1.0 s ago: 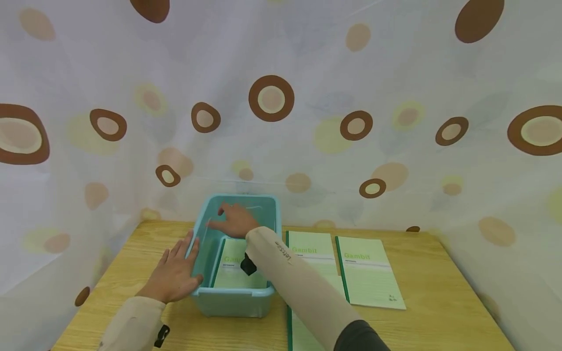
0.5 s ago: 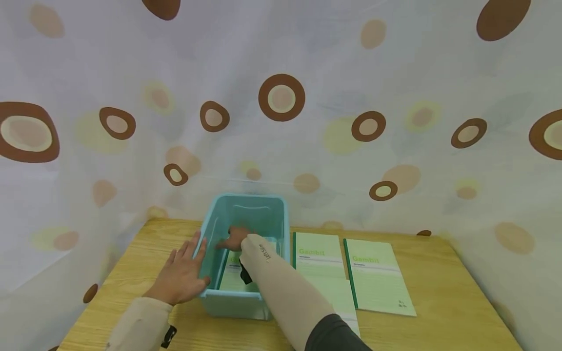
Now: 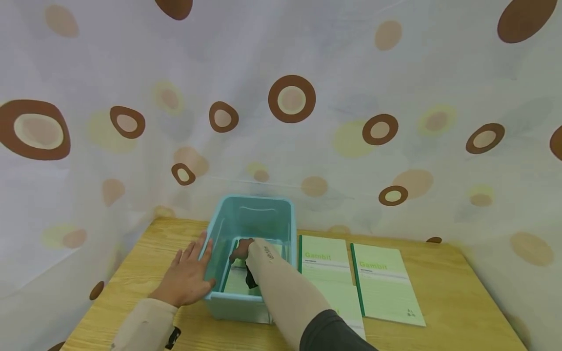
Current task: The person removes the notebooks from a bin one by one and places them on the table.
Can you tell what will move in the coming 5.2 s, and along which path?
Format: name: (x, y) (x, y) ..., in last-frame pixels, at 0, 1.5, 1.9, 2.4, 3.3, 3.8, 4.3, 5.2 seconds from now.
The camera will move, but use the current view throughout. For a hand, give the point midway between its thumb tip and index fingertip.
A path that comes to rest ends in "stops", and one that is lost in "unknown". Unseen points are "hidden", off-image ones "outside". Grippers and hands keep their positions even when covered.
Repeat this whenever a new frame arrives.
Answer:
light green notebook: (251, 273) (251, 271) (250, 271) (251, 267) (255, 252) (272, 220) (341, 227) (411, 322)
right hand: (242, 249) (238, 237) (238, 237) (237, 232) (243, 203) (261, 170) (321, 175) (378, 267)

